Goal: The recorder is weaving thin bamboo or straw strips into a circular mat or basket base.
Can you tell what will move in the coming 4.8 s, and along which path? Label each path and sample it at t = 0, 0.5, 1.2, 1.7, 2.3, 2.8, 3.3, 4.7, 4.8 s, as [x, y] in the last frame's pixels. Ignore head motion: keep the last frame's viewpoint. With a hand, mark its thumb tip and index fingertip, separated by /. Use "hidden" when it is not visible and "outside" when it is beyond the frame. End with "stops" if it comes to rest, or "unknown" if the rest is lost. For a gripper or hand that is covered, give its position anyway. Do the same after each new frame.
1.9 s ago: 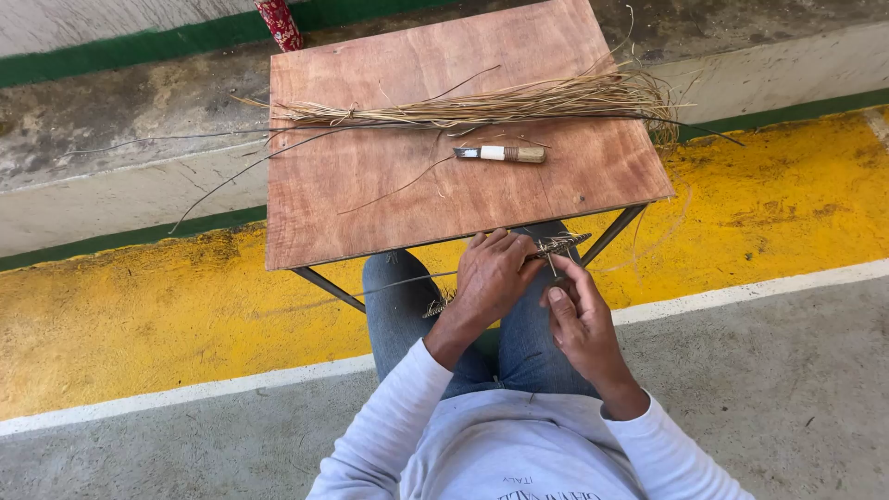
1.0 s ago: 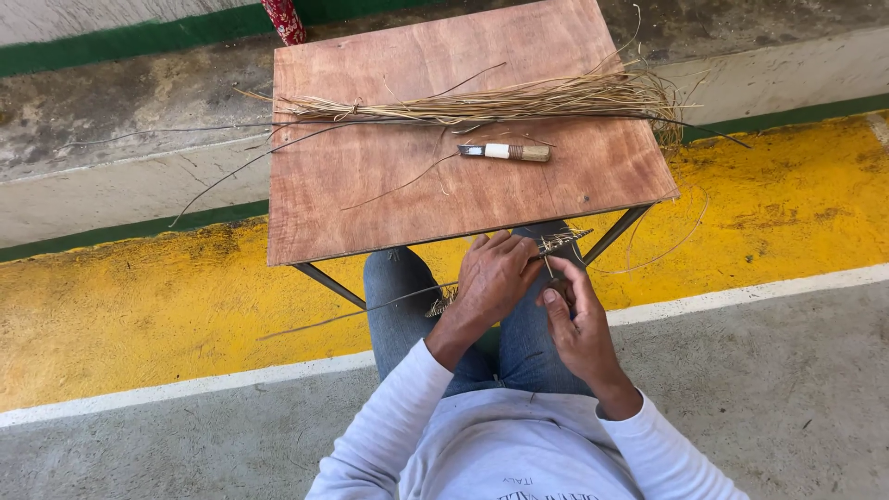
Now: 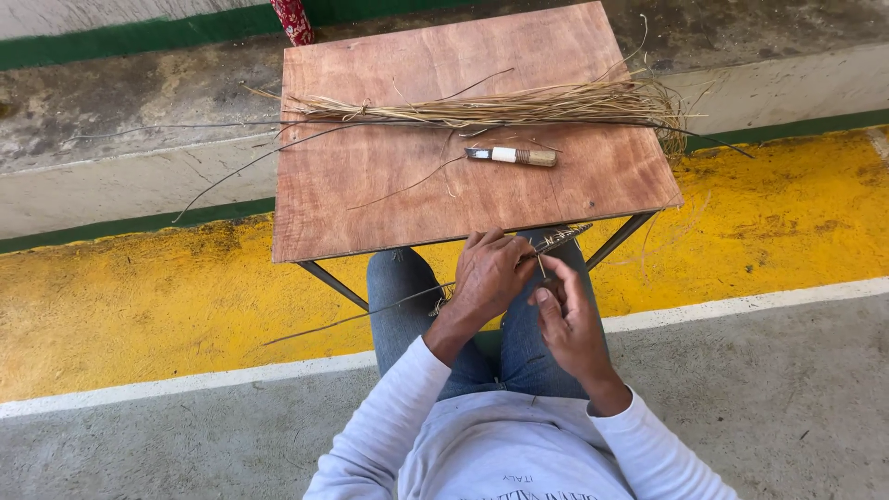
round woven straw mat: [508, 269] [511, 268] [507, 268] [508, 265] [508, 268] [506, 266] [497, 277] [511, 303] [511, 300]
blue-handled awl: [551, 287] [552, 288] [547, 285] [544, 287] [541, 289] [541, 300] [493, 139] [520, 125] [520, 125]
thin pale straw strip: [674, 240] [679, 246] [674, 241] [673, 242] [667, 238] [661, 234] hidden [652, 368] [633, 357]
left hand: [536, 263]/[527, 253] [540, 263]/[534, 254] [533, 264]/[526, 255] [529, 266]/[523, 254] [523, 266]/[517, 253] [522, 262]/[513, 254] [522, 269]/[516, 261] [569, 321]/[564, 305] [568, 315]/[551, 298]
right hand: [539, 290]/[543, 260] [536, 286]/[543, 263] [534, 285]/[539, 260] [530, 289]/[538, 260] [526, 292]/[532, 260] [527, 310]/[525, 270] [475, 152]/[471, 138] [586, 316]/[588, 305] [583, 315]/[586, 303]

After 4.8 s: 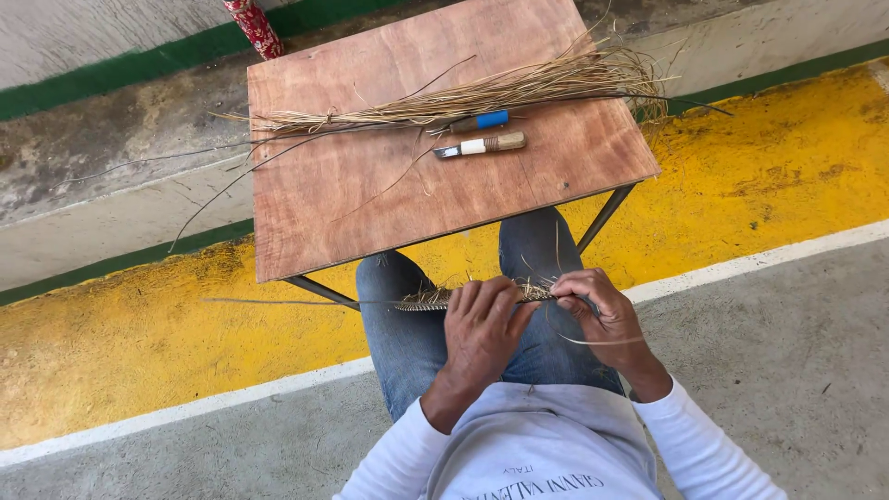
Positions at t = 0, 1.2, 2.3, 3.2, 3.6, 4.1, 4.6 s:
thin pale straw strip: [608, 342] [577, 273] [676, 264] [564, 257] [554, 271] [554, 277] [552, 278]
left hand: [538, 308]/[518, 293] [540, 285]/[531, 282] [538, 263]/[534, 259] [534, 281]/[534, 274] [534, 286]/[534, 277] stops
right hand: [557, 305]/[557, 294] [559, 280]/[555, 272] [831, 186]/[798, 198] [579, 242]/[577, 237] [563, 257]/[556, 256] [553, 273]/[552, 275] [557, 280]/[550, 280]

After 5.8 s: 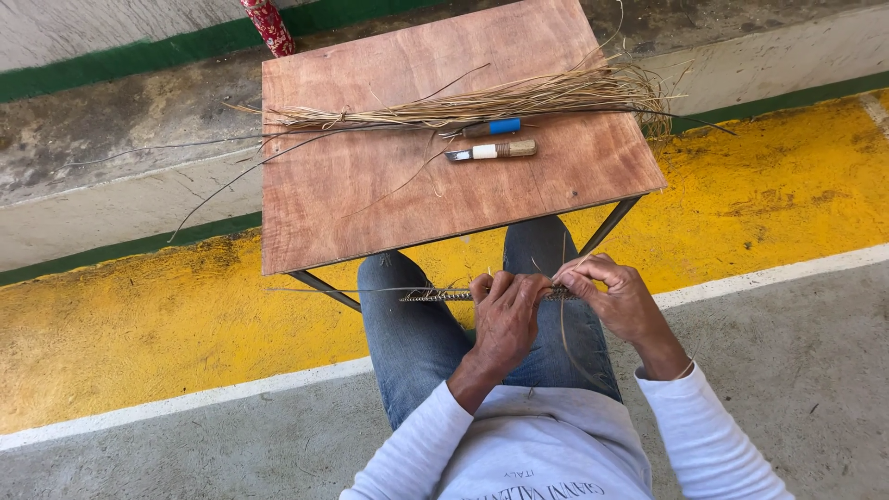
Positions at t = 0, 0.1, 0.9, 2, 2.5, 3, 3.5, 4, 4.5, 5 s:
thin pale straw strip: [564, 281] [565, 274] [620, 267] [571, 214] [764, 308] [657, 226] [564, 282] stops
left hand: [548, 291]/[548, 282] [548, 286]/[547, 275] [558, 269]/[559, 260] [544, 273]/[564, 253] [545, 275]/[561, 254] [552, 279]/[545, 275] [546, 290]/[541, 276] [548, 292]/[544, 280] [548, 292]/[543, 280] [549, 301]/[550, 288]
right hand: [566, 279]/[559, 280] [569, 270]/[561, 274] [584, 256]/[589, 250] [579, 276]/[580, 272] [839, 312]/[807, 310] [701, 227]/[690, 207] [575, 267]/[573, 263] [573, 272]/[566, 276] [570, 278]/[561, 281] [565, 287]/[562, 290]

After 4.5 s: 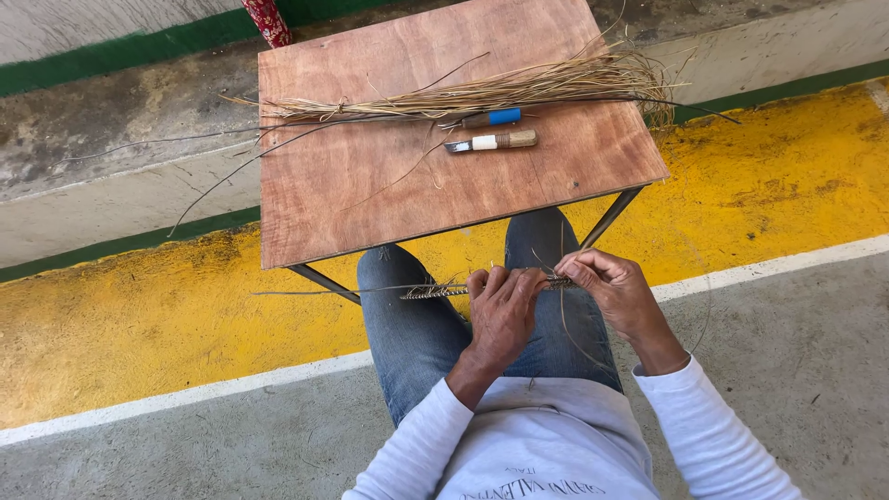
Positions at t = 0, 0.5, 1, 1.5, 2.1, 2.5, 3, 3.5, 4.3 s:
thin pale straw strip: [564, 276] [566, 278] [568, 276] [567, 277] [570, 266] [572, 245] [582, 194] [573, 187] [613, 262]
left hand: [546, 285]/[541, 273] [548, 294]/[548, 281] [552, 296]/[549, 282] [551, 296]/[547, 282] [551, 278]/[556, 262] [555, 259]/[554, 254] [541, 271]/[567, 245] [546, 257]/[559, 240] [538, 258]/[553, 239]
right hand: [568, 270]/[559, 273] [564, 280]/[560, 283] [571, 283]/[566, 287] [568, 283]/[562, 286] [574, 264]/[563, 259] [583, 245]/[589, 242] [560, 226]/[563, 227] [557, 256]/[564, 248] [674, 292]/[656, 269]

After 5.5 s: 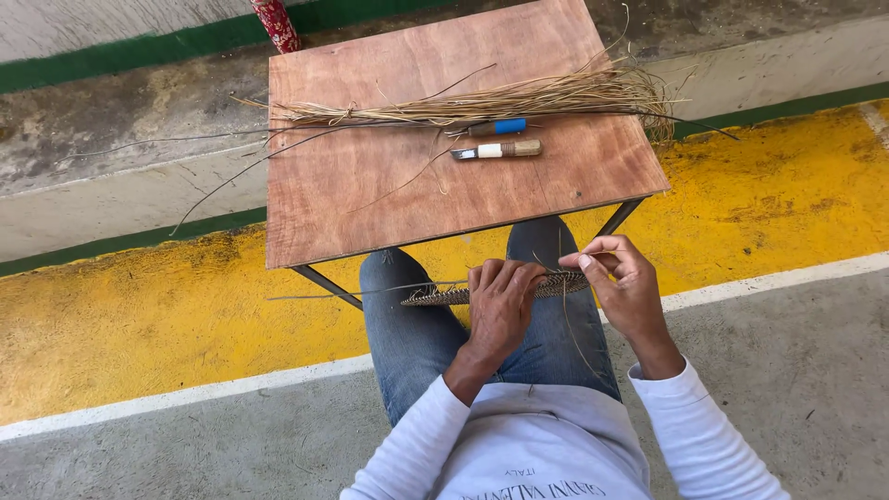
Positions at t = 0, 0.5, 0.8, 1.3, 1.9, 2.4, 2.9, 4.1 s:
thin pale straw strip: [565, 272] [568, 276] [565, 278] [568, 274] [565, 286] [564, 281] [606, 249] [581, 198]
left hand: [543, 283]/[542, 268] [544, 285]/[541, 272] [544, 285]/[541, 273] [544, 287]/[541, 274] [540, 299]/[541, 282] [540, 293]/[536, 282] [556, 274]/[557, 266] [542, 270]/[565, 246]
right hand: [583, 259]/[585, 252] [574, 269]/[565, 269] [569, 275]/[561, 275] [571, 265]/[565, 256] [568, 281]/[559, 280] [567, 294]/[567, 282] [601, 241]/[604, 233] [590, 250]/[588, 236]

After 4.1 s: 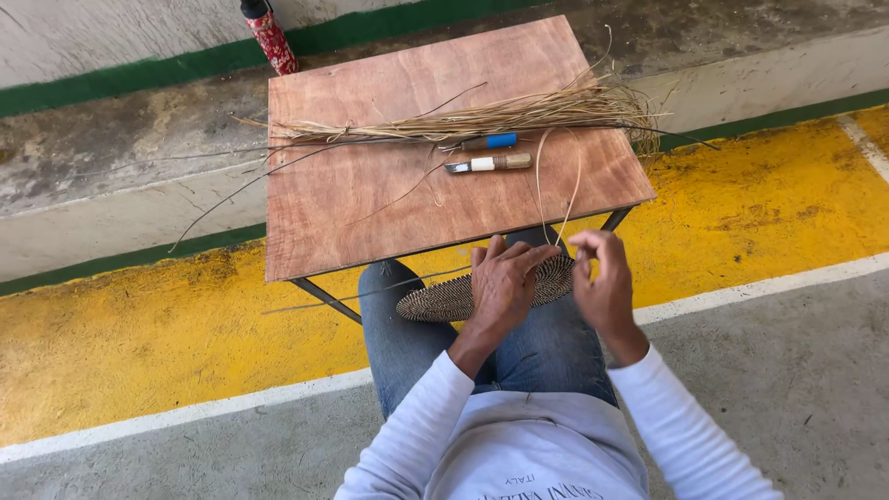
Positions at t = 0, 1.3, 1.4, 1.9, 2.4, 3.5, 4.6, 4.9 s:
thin pale straw strip: [571, 201] [582, 328] [582, 334] [579, 250] [600, 236] [598, 248] [568, 261] [719, 312]
left hand: [535, 272]/[557, 248] [537, 269]/[549, 257] [542, 271]/[551, 259] [533, 271]/[533, 259] [537, 270]/[536, 260] [542, 269]/[541, 263] [533, 263]/[547, 246] [531, 261]/[545, 245]
right hand: [580, 252]/[578, 238] [861, 277]/[848, 256] [752, 242]/[739, 215] [566, 242]/[567, 240] [560, 250]/[556, 250] [561, 253]/[563, 248] [616, 254]/[613, 249] [684, 261]/[674, 253]

